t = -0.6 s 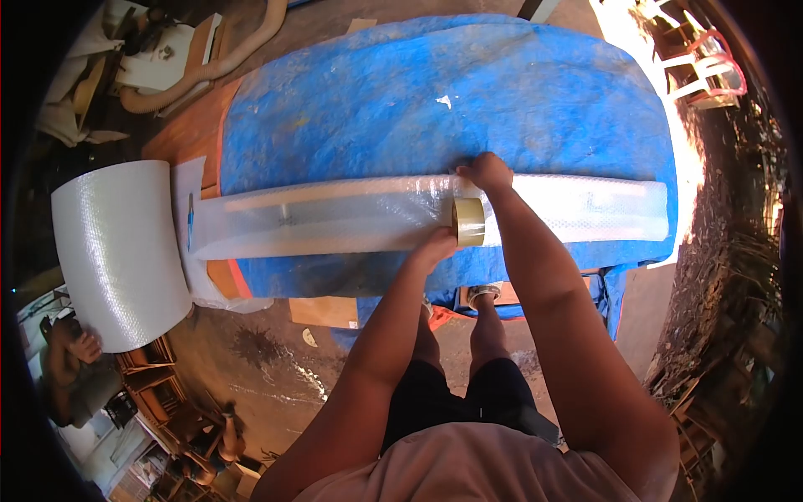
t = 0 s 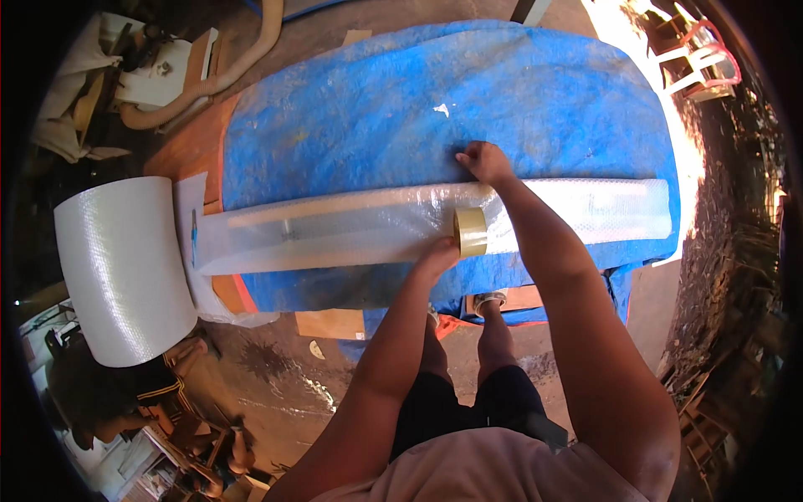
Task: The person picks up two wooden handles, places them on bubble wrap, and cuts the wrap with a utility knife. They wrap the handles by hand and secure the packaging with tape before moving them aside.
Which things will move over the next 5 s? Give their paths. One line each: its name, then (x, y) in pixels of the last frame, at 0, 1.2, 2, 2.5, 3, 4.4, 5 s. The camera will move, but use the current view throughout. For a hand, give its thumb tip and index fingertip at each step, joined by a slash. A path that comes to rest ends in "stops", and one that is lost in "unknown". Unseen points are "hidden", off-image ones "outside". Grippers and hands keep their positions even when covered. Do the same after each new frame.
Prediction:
roll of packing tape: (470, 232) (471, 230) (472, 280) (463, 281) (468, 279) (465, 287) (465, 287)
long bubble-wrapped wooden handles: (435, 221) (435, 221) (435, 221) (435, 221) (423, 223) (381, 263) (383, 373)
left hand: (470, 248)/(471, 246) (451, 250)/(457, 251) (453, 250)/(454, 253) (452, 250)/(453, 255) (460, 253)/(454, 246) (458, 254)/(446, 245) (440, 402)/(425, 399)
right hand: (459, 158)/(466, 155) (477, 242)/(476, 232) (474, 274)/(477, 276) (469, 264)/(473, 270) (465, 255)/(475, 262) (440, 203)/(448, 180) (573, 271)/(575, 243)

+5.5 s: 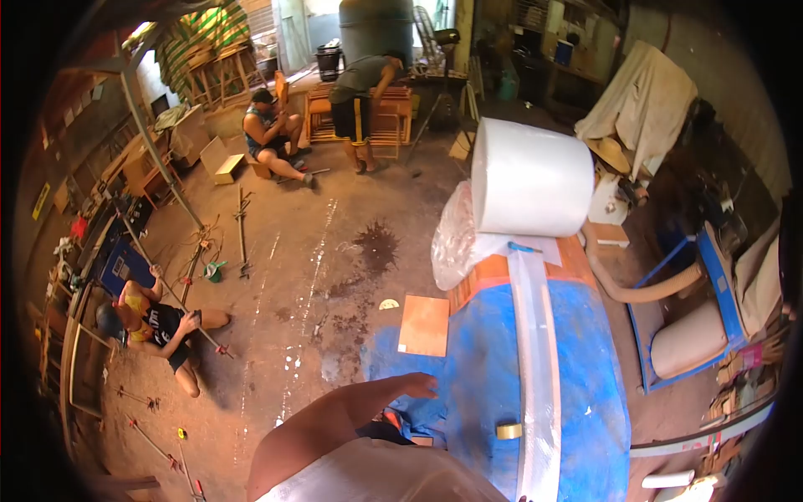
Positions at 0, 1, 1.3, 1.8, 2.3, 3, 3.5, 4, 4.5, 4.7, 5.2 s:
left hand: (436, 398)/(435, 387) (298, 398)/(297, 401) (305, 383)/(302, 386) (324, 404)/(318, 401) (325, 447)/(318, 447) (328, 425)/(321, 423) (300, 403)/(296, 406) (272, 376)/(272, 379) (266, 374)/(265, 381) (263, 347)/(261, 355) (267, 345)/(265, 355)
right hand: (519, 498)/(530, 499) (432, 367)/(444, 370) (449, 377)/(458, 381) (518, 431)/(524, 443) (492, 400)/(494, 406) (518, 422)/(520, 434) (483, 382)/(492, 396) (403, 321)/(415, 331) (401, 304)/(415, 315) (391, 273)/(402, 282) (376, 256)/(387, 263)

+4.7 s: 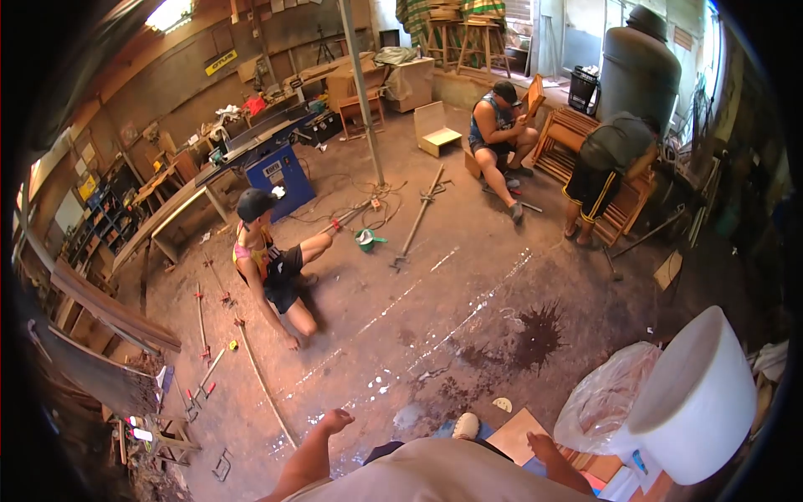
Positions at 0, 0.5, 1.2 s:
left hand: (354, 419)/(347, 416) (358, 426)/(349, 426) (374, 381)/(364, 382)
right hand: (529, 435)/(530, 446) (532, 399)/(534, 410) (542, 379)/(545, 392)

